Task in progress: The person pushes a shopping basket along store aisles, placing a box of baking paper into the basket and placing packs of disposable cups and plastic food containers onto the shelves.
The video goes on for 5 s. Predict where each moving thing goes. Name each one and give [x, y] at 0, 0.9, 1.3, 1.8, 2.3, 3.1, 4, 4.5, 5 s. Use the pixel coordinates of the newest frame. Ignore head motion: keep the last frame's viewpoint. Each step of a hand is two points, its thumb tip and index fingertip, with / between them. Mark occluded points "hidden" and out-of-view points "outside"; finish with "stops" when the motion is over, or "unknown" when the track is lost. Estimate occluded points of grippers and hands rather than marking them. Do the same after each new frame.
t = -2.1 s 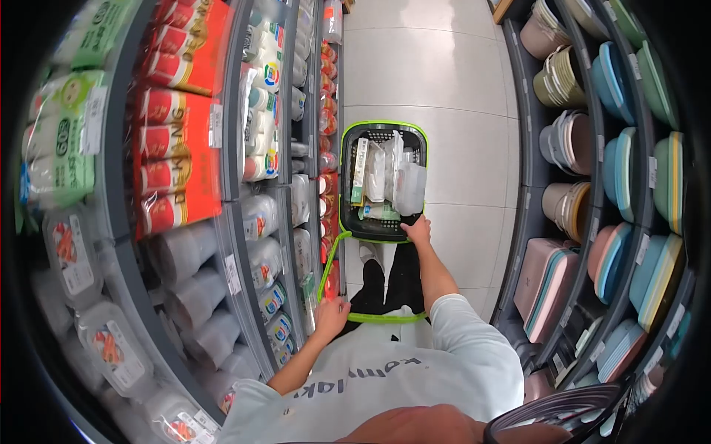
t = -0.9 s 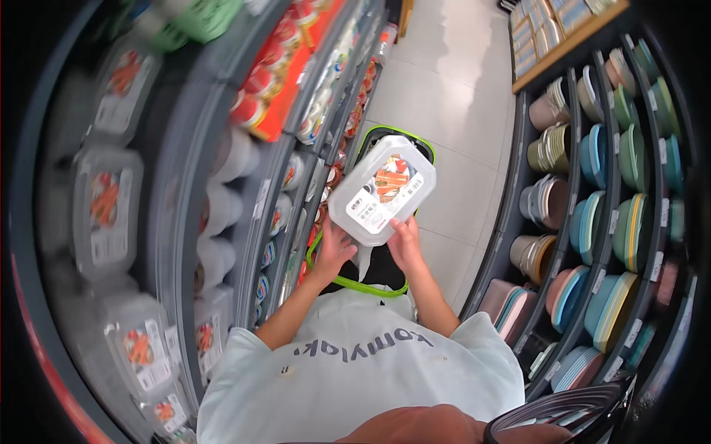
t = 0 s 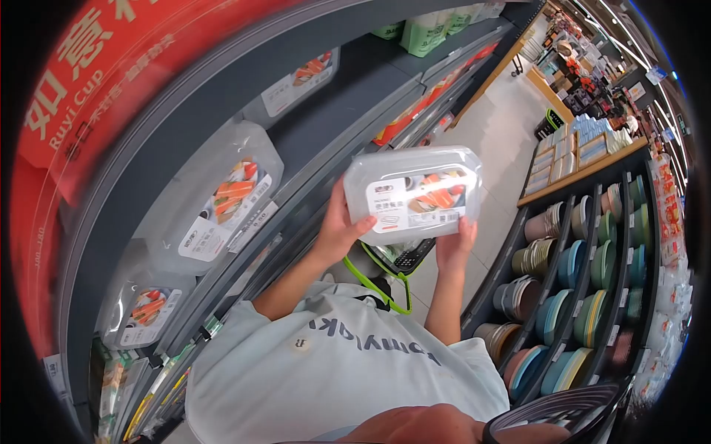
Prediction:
black shopping basket with green rim and handle: [398, 251] [398, 251] [398, 251] [398, 251] [398, 251] [424, 216] [454, 205] [463, 197] [468, 165]
pack of clear plastic food containers: [412, 195] [413, 180] [384, 82] [338, 91] [315, 86] stops
left hand: [375, 220]/[354, 171] [365, 228]/[334, 166] [323, 141]/[293, 86] [328, 140]/[326, 100] [337, 144]/[334, 112] [393, 145]/[390, 129] [419, 212]/[420, 212] [423, 210]/[425, 209] [425, 213]/[426, 216]
right hand: [464, 218]/[463, 195] [472, 201]/[461, 173] [427, 99]/[435, 77] [363, 102]/[385, 69] [378, 119]/[420, 95] [373, 271]/[375, 272] [451, 240]/[451, 238] [466, 237]/[466, 234] [462, 245]/[462, 245]

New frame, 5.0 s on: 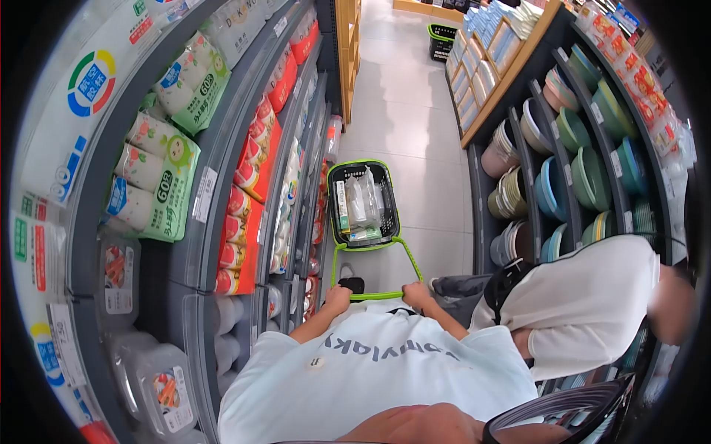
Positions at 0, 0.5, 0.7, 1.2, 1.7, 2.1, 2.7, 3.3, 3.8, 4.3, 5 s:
black shopping basket with green rim and handle: [363, 204] [349, 179] [345, 177] [346, 160] [365, 130] [376, 112] [375, 98] [365, 86] [360, 83] [367, 81] [375, 68]
left hand: [346, 297]/[351, 295] [327, 273]/[324, 265] [329, 275]/[322, 263] [329, 254]/[316, 245] [346, 211]/[332, 207] [382, 190]/[367, 190] [391, 167]/[388, 164] [385, 135]/[384, 133] [380, 125]/[380, 123] [384, 126]/[383, 124] [363, 105]/[362, 103]
right hand: [405, 296]/[407, 293] [371, 271]/[383, 269] [366, 271]/[377, 269] [367, 254]/[376, 254] [387, 203]/[396, 207] [416, 182]/[423, 181] [412, 158]/[414, 159] [402, 124]/[409, 129] [402, 112]/[406, 115] [407, 113]/[410, 115] [383, 89]/[386, 90]

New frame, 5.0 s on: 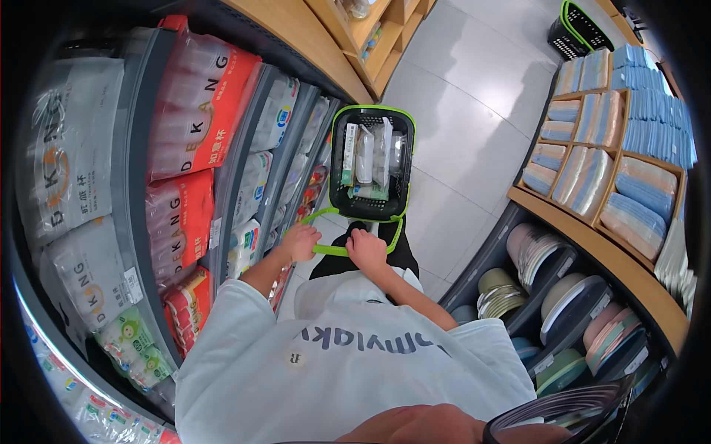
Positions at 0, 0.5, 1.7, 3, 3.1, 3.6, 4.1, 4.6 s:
black shopping basket with green rim and handle: [372, 162] [375, 149] [369, 143] [303, 252] stops
white DEKANG pack of disposable cups: [382, 152] [382, 152] [383, 156] [361, 253] [358, 265] [334, 286] [277, 284] [90, 193]
left hand: [313, 249]/[315, 241] [347, 253]/[350, 244] [351, 284]/[352, 278] [250, 265]/[259, 256] [240, 280]/[247, 265] [243, 344]/[243, 302] [170, 394]/[154, 400] [107, 340]/[87, 338]
right hand: [351, 239]/[357, 239] [386, 223]/[394, 222] [393, 176]/[394, 178] [397, 333]/[383, 306] [381, 344]/[362, 314] [342, 331]/[324, 315] [354, 331]/[344, 325] [352, 323]/[349, 320]

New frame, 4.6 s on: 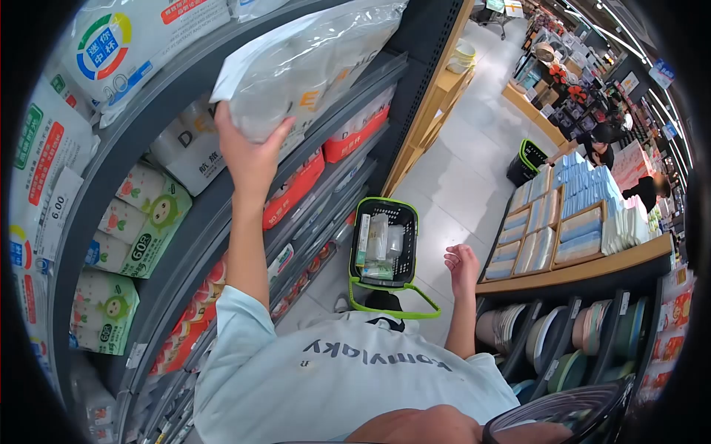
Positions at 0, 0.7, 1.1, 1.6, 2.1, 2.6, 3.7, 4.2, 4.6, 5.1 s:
black shopping basket with green rim and handle: [384, 242] [384, 242] [384, 242] [384, 242] [385, 239] [385, 239] [385, 245] [392, 257] [393, 279] [384, 302]
white DEKANG pack of disposable cups: [311, 72] [358, 41] [355, 45] [353, 49] [353, 51] [354, 51] [346, 71] stops
left hand: [289, 116]/[230, 92] [344, 77]/[304, 58] [339, 79]/[305, 56] [327, 89]/[309, 77] [326, 88]/[316, 81] [335, 90]/[318, 84] [381, 331]/[377, 326] [349, 348]/[347, 333] [348, 373]/[350, 358] [332, 379]/[329, 373]
right hand: [462, 246]/[457, 247] [434, 278]/[436, 277] [418, 280]/[422, 276] [405, 290]/[408, 284] [395, 314]/[400, 304] [391, 318]/[397, 314] [384, 333]/[398, 330] [386, 354]/[397, 351] [377, 367]/[385, 362] [363, 387]/[369, 382]

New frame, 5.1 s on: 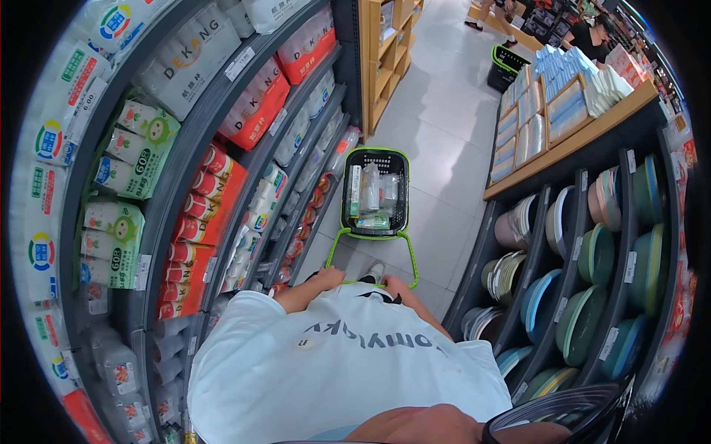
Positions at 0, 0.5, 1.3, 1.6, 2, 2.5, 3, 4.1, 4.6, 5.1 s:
black shopping basket with green rim and handle: [375, 193] [355, 199] [329, 224] [319, 237] [317, 249] [311, 288] [295, 333] [261, 411] [278, 429] outside
left hand: [343, 285]/[340, 281] [323, 285]/[317, 278] [283, 306]/[278, 297] [275, 314]/[270, 304] [275, 327]/[270, 316] [271, 358]/[264, 346] [262, 382]/[259, 370] [241, 422]/[241, 419] outside outside
right hand: [376, 289]/[384, 284] [352, 290]/[363, 286] [309, 315]/[321, 316] [304, 324]/[316, 323] [303, 337]/[314, 337] [291, 367]/[304, 368] [290, 388]/[297, 392] [266, 433]/[276, 432] outside outside

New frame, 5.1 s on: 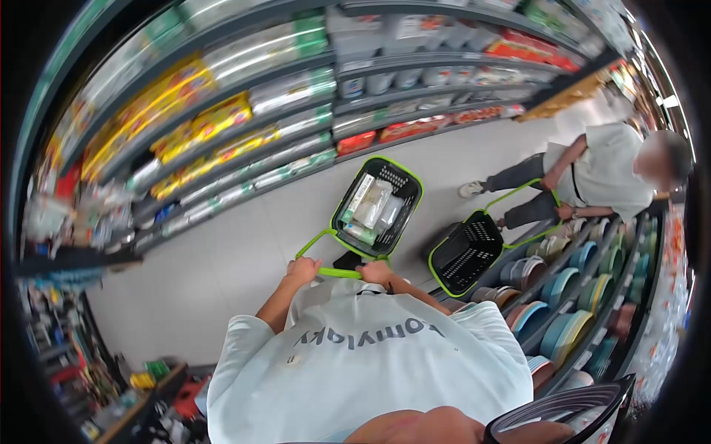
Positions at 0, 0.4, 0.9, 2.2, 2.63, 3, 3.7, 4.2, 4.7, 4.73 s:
black shopping basket with green rim and handle: [377, 208] [285, 246] [233, 308] [216, 254] [190, 272] [178, 271] [143, 269] [134, 288] [122, 299] [121, 299]
left hand: [321, 263]/[311, 271] [280, 322]/[281, 330] [272, 337]/[276, 346] [278, 260]/[279, 261] [222, 277]/[224, 277] [209, 277]/[211, 277] [187, 266]/[189, 267] [169, 280]/[170, 278] [150, 306]/[151, 303] [149, 306]/[151, 303]
right hand: [362, 277]/[359, 274] [319, 308]/[317, 305] [273, 298]/[271, 297] [268, 208]/[265, 206] [217, 228]/[216, 224] [207, 228]/[207, 223] [174, 224]/[175, 221] [156, 240]/[157, 236] [144, 270]/[144, 263] [143, 271]/[144, 263]

